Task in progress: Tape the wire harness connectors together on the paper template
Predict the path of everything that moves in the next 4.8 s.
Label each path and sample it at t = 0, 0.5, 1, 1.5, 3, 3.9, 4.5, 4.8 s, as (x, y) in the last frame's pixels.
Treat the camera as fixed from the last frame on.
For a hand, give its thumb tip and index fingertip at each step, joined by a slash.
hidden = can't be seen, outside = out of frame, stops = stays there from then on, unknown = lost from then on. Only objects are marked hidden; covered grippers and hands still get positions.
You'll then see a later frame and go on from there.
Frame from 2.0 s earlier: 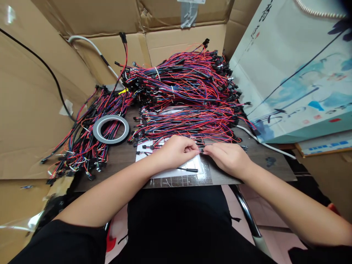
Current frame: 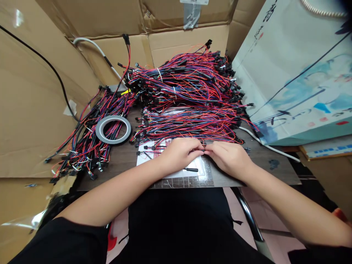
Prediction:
red, blue and black wire harness: (203, 150) (205, 151) (203, 151) (204, 151) (205, 150) (201, 161) (67, 120) hidden
left hand: (204, 153)/(204, 152) (203, 152)/(205, 153) (203, 153)/(201, 153) (202, 155)/(199, 156) (195, 153)/(200, 155) (179, 170)/(176, 171) (68, 123)/(68, 126) (109, 128)/(107, 126)
right hand: (208, 153)/(206, 151) (208, 153)/(208, 151) (208, 153)/(208, 153) (209, 155)/(206, 155) (214, 153)/(212, 150) (234, 149)/(232, 139) (192, 127)/(187, 119) (184, 130)/(183, 128)

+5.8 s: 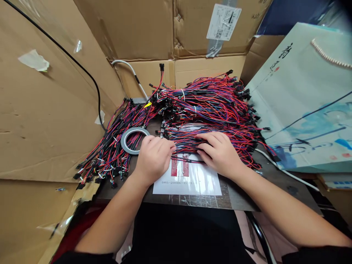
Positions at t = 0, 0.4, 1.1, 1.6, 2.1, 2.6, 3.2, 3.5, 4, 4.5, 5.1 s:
red, blue and black wire harness: hidden (177, 138) (160, 133) (231, 86) (335, 54) (295, 160) (225, 159) (223, 158) (239, 160) (216, 179) (204, 173)
left hand: (172, 148)/(172, 149) (159, 140)/(158, 138) (121, 124)/(123, 128) (173, 45)/(167, 63) (202, 115)/(197, 102) (191, 153)/(196, 135) (190, 146)/(192, 131) (190, 146)/(192, 130) (210, 158)/(206, 159) (218, 153)/(213, 151) (190, 185)/(186, 176)
right hand: (200, 150)/(199, 149) (203, 150)/(205, 147) (218, 144)/(217, 134) (204, 158)/(193, 127) (302, 54)/(261, 95) (238, 140)/(234, 137) (222, 150)/(224, 131) (222, 146)/(224, 130) (233, 144)/(234, 130) (229, 174)/(234, 179) (224, 169)/(226, 162)

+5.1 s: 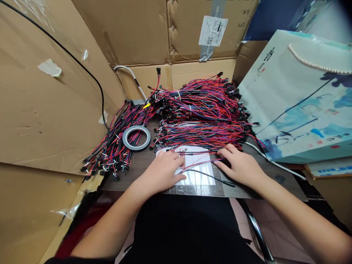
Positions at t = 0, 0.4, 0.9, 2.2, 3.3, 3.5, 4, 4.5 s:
black tape roll with grey sides: (136, 137) (136, 137) (136, 137) (133, 132) (220, 143) (219, 144) stops
left hand: (186, 176)/(182, 168) (172, 164)/(170, 165) (169, 158)/(167, 160) (142, 148)/(139, 143) (202, 148)/(204, 138) (202, 149)/(202, 140) (202, 147)/(204, 138) (200, 147)/(200, 143)
right hand: (217, 161)/(219, 155) (223, 171)/(227, 167) (231, 174)/(240, 170) (251, 148)/(241, 146) (223, 142)/(227, 138) (222, 141)/(225, 137) stops

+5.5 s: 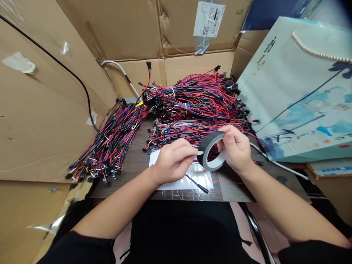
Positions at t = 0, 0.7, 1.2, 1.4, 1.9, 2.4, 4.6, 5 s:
black tape roll with grey sides: (212, 151) (211, 149) (188, 133) (186, 133) (186, 135) (185, 134) (181, 134) (181, 134)
left hand: (194, 156)/(200, 156) (207, 171)/(206, 163) (196, 153)/(189, 148) (195, 152)/(187, 148) (193, 153)/(188, 148) (192, 150)/(185, 148) (191, 146)/(193, 144) (191, 145)/(192, 145)
right hand: (225, 135)/(218, 136) (227, 142)/(215, 132) (199, 150)/(205, 147) (200, 148)/(202, 144) (200, 153)/(205, 158) (198, 158)/(203, 163) unknown

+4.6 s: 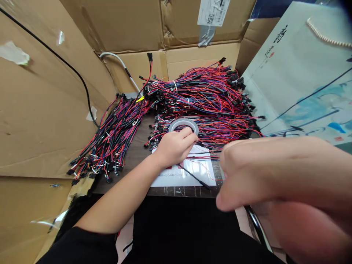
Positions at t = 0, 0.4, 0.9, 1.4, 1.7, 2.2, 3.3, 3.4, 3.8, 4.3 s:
left hand: (194, 142)/(195, 141) (194, 142)/(195, 141) (196, 141)/(195, 140) (195, 141)/(195, 140) (196, 141)/(195, 140) (196, 140)/(194, 139) (195, 139)/(196, 138) (195, 139)/(196, 138) (197, 140)/(196, 137) (198, 141)/(203, 124)

